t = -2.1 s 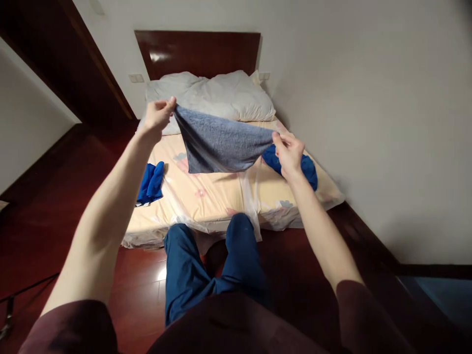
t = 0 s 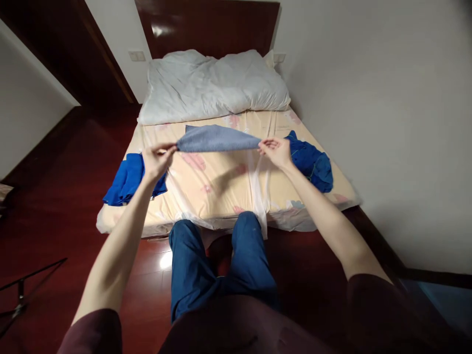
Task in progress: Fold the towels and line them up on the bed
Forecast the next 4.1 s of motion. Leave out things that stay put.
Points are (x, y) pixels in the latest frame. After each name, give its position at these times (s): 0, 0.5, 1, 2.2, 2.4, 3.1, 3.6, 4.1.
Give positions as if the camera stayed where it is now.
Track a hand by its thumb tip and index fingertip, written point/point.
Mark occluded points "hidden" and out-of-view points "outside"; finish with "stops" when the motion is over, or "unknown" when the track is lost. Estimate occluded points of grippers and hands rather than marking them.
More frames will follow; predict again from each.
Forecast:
gray-blue towel: (217, 139) (220, 181) (221, 184) stops
left hand: (177, 147)/(173, 148) (198, 204)/(195, 205) (200, 209)/(196, 210) (198, 177)/(198, 180) (195, 173)/(197, 170) (195, 159)/(195, 162) (197, 165)/(195, 164) (216, 172)/(213, 164)
right hand: (257, 145)/(261, 144) (245, 197)/(249, 197) (248, 200)/(251, 200) (245, 180)/(246, 183) (241, 171)/(241, 169) (237, 162)/(238, 160) (234, 159)/(235, 161) (221, 166)/(220, 160)

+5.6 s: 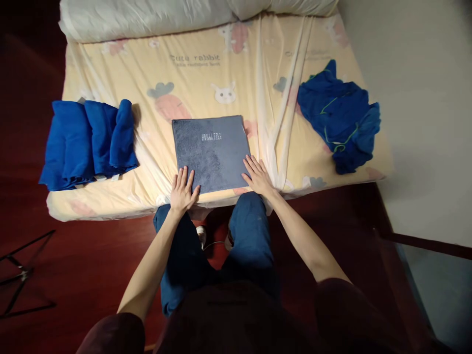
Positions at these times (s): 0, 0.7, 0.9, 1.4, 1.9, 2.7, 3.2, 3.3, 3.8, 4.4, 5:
gray-blue towel: (212, 153) (212, 153) (212, 155) (210, 158) (209, 158) (211, 160) (210, 160) (210, 161) (210, 161) (210, 159) (209, 167)
left hand: (200, 186)/(195, 170) (185, 199)/(191, 186) (181, 198)/(188, 184) (175, 199)/(182, 189) (174, 200)/(182, 189) (175, 190)/(173, 186) (174, 190)/(174, 190) (174, 190)/(175, 190) (187, 199)/(189, 187) (179, 196)/(185, 181) (175, 204)/(181, 193)
right hand: (242, 174)/(241, 159) (254, 187)/(245, 176) (255, 185)/(245, 176) (252, 188)/(244, 183) (254, 187)/(242, 181) (250, 181)/(250, 181) (250, 179)/(251, 179) (250, 180)/(251, 179) (241, 189)/(236, 185) (248, 186)/(239, 175) (250, 191)/(243, 186)

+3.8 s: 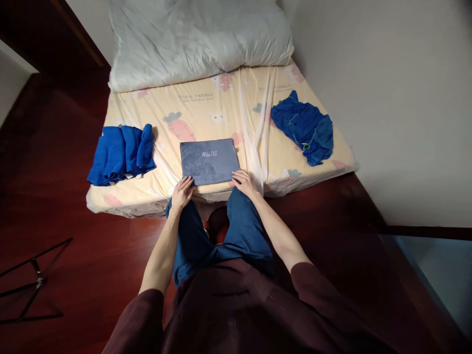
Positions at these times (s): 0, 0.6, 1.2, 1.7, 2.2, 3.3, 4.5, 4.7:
gray-blue towel: (209, 162) (210, 162) (209, 167) (209, 168) (209, 170) stops
left hand: (193, 188)/(194, 179) (187, 188)/(191, 177) (184, 193)/(188, 185) (181, 191)/(184, 185) (181, 185)/(182, 190) (188, 189)/(188, 185) (180, 184)/(177, 179) (180, 186)/(180, 181)
right hand: (234, 178)/(230, 177) (240, 179)/(233, 171) (241, 182)/(236, 178) (241, 182)/(237, 178) (241, 175)/(243, 182) (239, 178)/(238, 179) (239, 174)/(239, 169) (238, 174)/(238, 170)

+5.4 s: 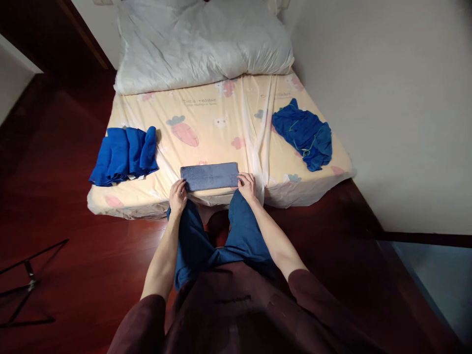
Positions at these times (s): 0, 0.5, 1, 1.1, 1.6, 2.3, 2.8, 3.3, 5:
left hand: (184, 188)/(187, 182) (187, 192)/(187, 178) (183, 191)/(186, 179) (182, 192)/(186, 180) (183, 193)/(186, 183) (181, 186)/(181, 183) (181, 186)/(182, 183) (193, 193)/(190, 179) (192, 187)/(193, 183)
right hand: (240, 180)/(236, 178) (233, 186)/(233, 176) (241, 184)/(234, 174) (241, 184)/(234, 175) (241, 186)/(236, 178) (238, 177)/(239, 172) (237, 177)/(238, 175) (228, 183)/(226, 175) unknown

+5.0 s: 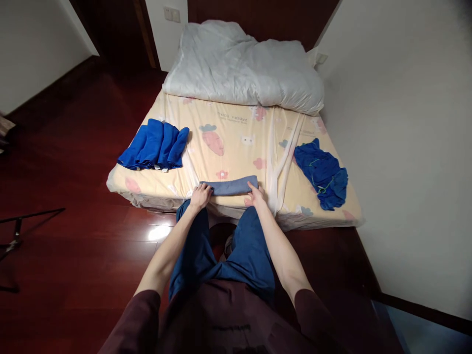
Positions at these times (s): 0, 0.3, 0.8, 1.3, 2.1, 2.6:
gray-blue towel: (229, 187) (223, 171) (199, 156) (192, 151) (188, 143) (188, 143)
left hand: (211, 192)/(212, 188) (206, 187)/(210, 172) (189, 177)/(189, 172) (183, 170)/(183, 167) (201, 254)/(206, 246) (201, 246)/(205, 241)

